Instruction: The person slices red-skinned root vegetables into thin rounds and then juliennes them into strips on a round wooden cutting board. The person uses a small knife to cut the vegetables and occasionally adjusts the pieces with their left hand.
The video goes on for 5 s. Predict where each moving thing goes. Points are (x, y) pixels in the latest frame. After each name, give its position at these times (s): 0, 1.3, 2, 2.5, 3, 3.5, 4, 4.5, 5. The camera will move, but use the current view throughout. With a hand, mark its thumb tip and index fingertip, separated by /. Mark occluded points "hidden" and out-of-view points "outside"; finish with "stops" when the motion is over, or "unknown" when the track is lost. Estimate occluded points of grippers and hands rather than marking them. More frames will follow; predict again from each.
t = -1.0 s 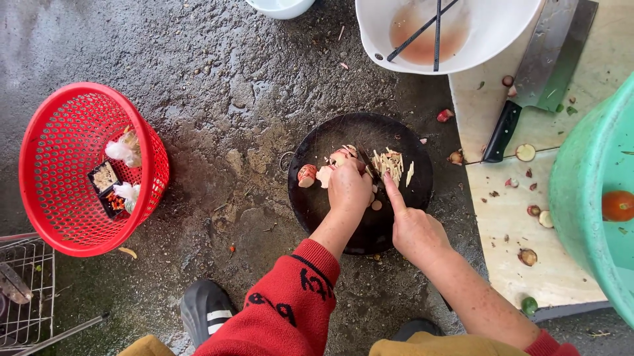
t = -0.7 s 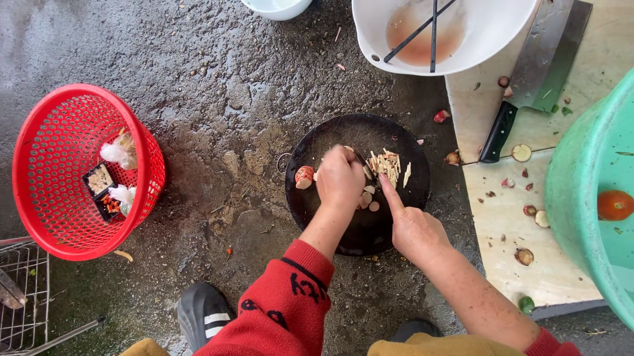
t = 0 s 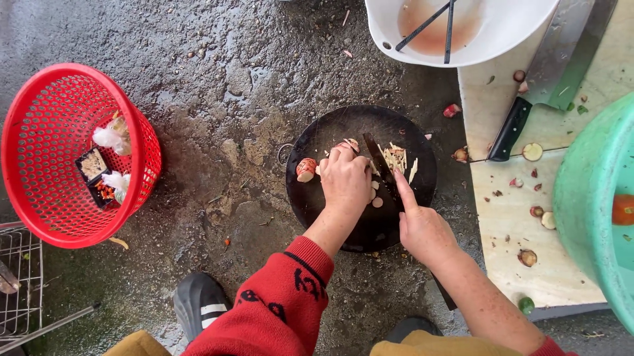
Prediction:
long dark-bladed knife: (388, 180) (391, 181) (400, 185) (393, 184) (398, 193) (403, 199) (403, 203) (404, 200) (392, 194)
bunch of small round root slices: (373, 192) (373, 192) (373, 192) (366, 193) (369, 194) (366, 191) (369, 187) (371, 176) (377, 186)
left hand: (370, 172)/(367, 165) (373, 177)/(367, 156) (396, 116)/(391, 90) (367, 203)/(362, 186) (356, 168)/(356, 165) (355, 200)/(353, 195) (377, 198)/(370, 179) (372, 184)/(371, 175) (381, 194)/(375, 184)
right hand: (405, 217)/(398, 169) (410, 222)/(399, 172) (410, 227)/(401, 176) (410, 220)/(401, 174) (418, 233)/(408, 183) (424, 242)/(415, 193) (426, 243)/(417, 197) (426, 237)/(415, 193) (421, 239)/(402, 191)

